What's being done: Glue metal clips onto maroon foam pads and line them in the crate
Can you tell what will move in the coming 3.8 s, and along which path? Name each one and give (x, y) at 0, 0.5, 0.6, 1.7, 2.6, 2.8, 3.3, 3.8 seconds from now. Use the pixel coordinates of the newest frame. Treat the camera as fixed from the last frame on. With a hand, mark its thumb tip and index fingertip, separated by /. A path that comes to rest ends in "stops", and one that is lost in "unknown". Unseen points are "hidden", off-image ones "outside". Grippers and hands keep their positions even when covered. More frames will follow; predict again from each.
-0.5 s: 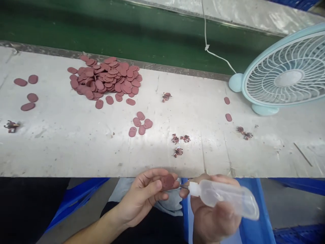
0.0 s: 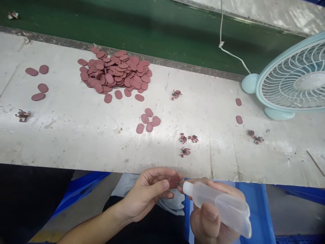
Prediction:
clear glue bottle: (230, 206) (225, 211) (227, 212) (234, 151) stops
maroon oval foam pad: (172, 181) (172, 183) (172, 184) (163, 176) (172, 185) (172, 186) (174, 187) (175, 181)
small metal clip: (185, 152) (185, 152) (185, 152) (185, 152) (180, 186) (180, 187) (180, 185) (182, 180)
left hand: (171, 183)/(175, 174) (171, 184)/(174, 175) (171, 183)/(175, 176) (158, 173)/(164, 167) (168, 192)/(168, 185) (169, 192)/(167, 188) (171, 191)/(172, 193) (173, 188)/(172, 185)

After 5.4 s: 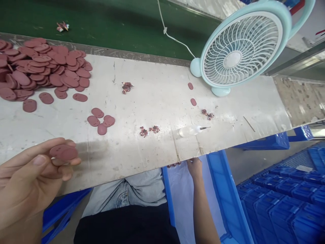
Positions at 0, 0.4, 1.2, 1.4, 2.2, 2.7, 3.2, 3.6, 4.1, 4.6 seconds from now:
clear glue bottle: (188, 131) (188, 131) (188, 131) (188, 131) (188, 131) (188, 131) (184, 164) (168, 189) (167, 192) (167, 194)
maroon oval foam pad: (63, 152) (74, 163) hidden hidden (75, 167) (81, 172) (130, 182) stops
small metal clip: (62, 27) (62, 27) (84, 26) (99, 35) (148, 118) stops
left hand: (55, 153)/(62, 140) (72, 165)/(72, 156) (73, 169)/(92, 158) (73, 169)/(90, 158) (73, 167)/(82, 159) (77, 171)/(85, 162) (129, 187)/(133, 174) (130, 189)/(135, 175) stops
right hand: (187, 157)/(188, 155) (193, 168)/(191, 170) (79, 35)/(82, 28) (96, 46)/(100, 39) (148, 142)/(140, 132) (199, 139)/(184, 131) (185, 162)/(173, 154) (162, 187)/(165, 171) (156, 188)/(162, 172) (156, 197)/(163, 176)

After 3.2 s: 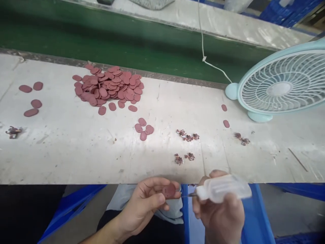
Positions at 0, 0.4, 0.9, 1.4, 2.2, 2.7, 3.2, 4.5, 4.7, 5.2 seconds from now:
clear glue bottle: (223, 189) (214, 210) (213, 213) (214, 215) (226, 154) stops
maroon oval foam pad: (168, 191) (169, 192) (170, 192) (171, 193) (159, 187) (154, 186) (165, 191) (167, 190) (166, 189) (181, 188)
small metal clip: (178, 159) (178, 159) (178, 159) (178, 159) (178, 159) (181, 173) (171, 191) (173, 187) (173, 186) (186, 183)
left hand: (166, 196)/(169, 183) (168, 198)/(171, 185) (169, 197)/(172, 185) (169, 199)/(173, 185) (158, 191)/(162, 179) (153, 191)/(156, 178) (163, 200)/(163, 188) (166, 195)/(166, 198) (166, 195)/(166, 197) (160, 181)/(162, 172)
right hand: (226, 187)/(210, 174) (208, 207)/(210, 191) (202, 205)/(205, 191) (205, 214)/(208, 196) (220, 168)/(215, 156) (179, 179)/(178, 174) (169, 203)/(170, 194) (171, 195)/(171, 190) (171, 193)/(172, 189) (188, 186)/(187, 183)

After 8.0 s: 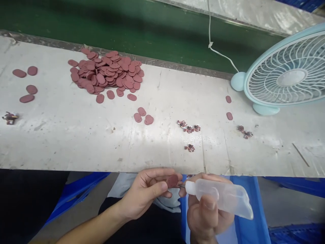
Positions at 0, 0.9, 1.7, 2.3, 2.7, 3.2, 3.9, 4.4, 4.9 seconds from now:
clear glue bottle: (219, 196) (214, 203) (232, 176) (227, 148) stops
maroon oval foam pad: (171, 181) (169, 180) (169, 181) (164, 176) (163, 176) (170, 183) (168, 180) (180, 178) (231, 186)
small metal clip: (189, 148) (189, 148) (189, 148) (189, 148) (197, 156) (177, 184) (174, 178) (187, 177) (237, 190)
left hand: (169, 185)/(174, 172) (168, 185)/(174, 172) (167, 183)/(174, 172) (160, 177)/(167, 167) (161, 178)/(167, 168) (168, 191)/(173, 175) (167, 182)/(166, 187) (163, 174)/(166, 171) (141, 132)/(155, 127)
right hand: (207, 193)/(208, 178) (202, 197)/(206, 181) (239, 174)/(222, 163) (210, 159)/(208, 149) (194, 161)/(195, 156) (176, 190)/(176, 182) (173, 181)/(174, 177) (191, 178)/(189, 174) (240, 189)/(237, 185)

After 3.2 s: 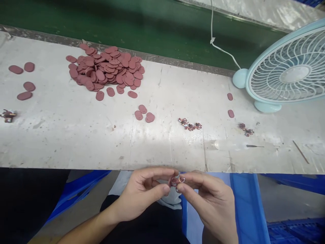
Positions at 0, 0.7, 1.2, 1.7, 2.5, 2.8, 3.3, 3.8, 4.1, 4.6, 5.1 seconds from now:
clear glue bottle: (229, 145) (229, 145) (229, 145) (229, 145) (229, 145) (229, 145) (229, 145) (237, 144) (245, 176) (228, 176) (225, 191)
maroon oval foam pad: (172, 181) (170, 177) (182, 176) (231, 183) (213, 178) (212, 176) (214, 174) hidden hidden hidden hidden
maroon oval foam pad: (150, 117) (150, 117) (150, 117) (155, 120) (153, 136) (155, 138) (150, 152) (174, 179) (171, 171) (168, 168) (173, 176)
maroon oval foam pad: (139, 115) (139, 115) (139, 115) (138, 119) (138, 124) stops
small metal clip: (179, 181) (176, 176) (189, 175) (239, 187) (216, 181) (215, 179) (216, 174) hidden hidden hidden hidden
left hand: (171, 188)/(175, 173) (169, 179)/(168, 185) (165, 172)/(168, 168) (142, 130)/(156, 124) (147, 145)/(152, 140) (150, 144)/(151, 142) (151, 155)/(161, 148) (169, 171)/(178, 170) (167, 170)/(170, 167) (167, 169)/(171, 161) (170, 180)/(177, 167)
right hand: (178, 187)/(179, 180) (175, 178)/(176, 175) (194, 175)/(191, 171) (241, 186)/(238, 182) (212, 174)/(213, 173) (211, 173)/(212, 171) (245, 178)/(242, 179) (244, 141)/(233, 135) (259, 173)/(226, 161) (236, 176)/(207, 166) (213, 193)/(208, 173)

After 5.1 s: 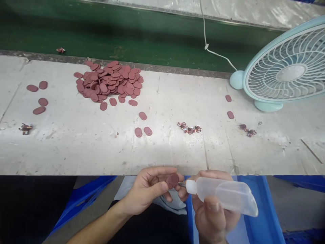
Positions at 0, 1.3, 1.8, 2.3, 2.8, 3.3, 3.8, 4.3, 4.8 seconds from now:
clear glue bottle: (221, 194) (219, 207) (216, 205) (227, 167) (233, 149) stops
maroon oval foam pad: (172, 180) (168, 183) (166, 180) (165, 180) (156, 171) (137, 157) (137, 153) (137, 157) (151, 167)
small metal clip: (61, 50) (61, 50) (61, 50) (61, 50) (61, 50) (61, 50) (94, 101) (130, 156) (152, 164)
left hand: (169, 184)/(177, 171) (165, 186)/(174, 172) (163, 183)/(172, 170) (163, 183)/(172, 171) (155, 173)/(159, 162) (137, 160)/(144, 148) (138, 153)/(145, 144) (139, 162)/(144, 150) (151, 175)/(152, 167)
right hand: (209, 196)/(205, 176) (204, 204)/(204, 182) (204, 204)/(204, 178) unknown

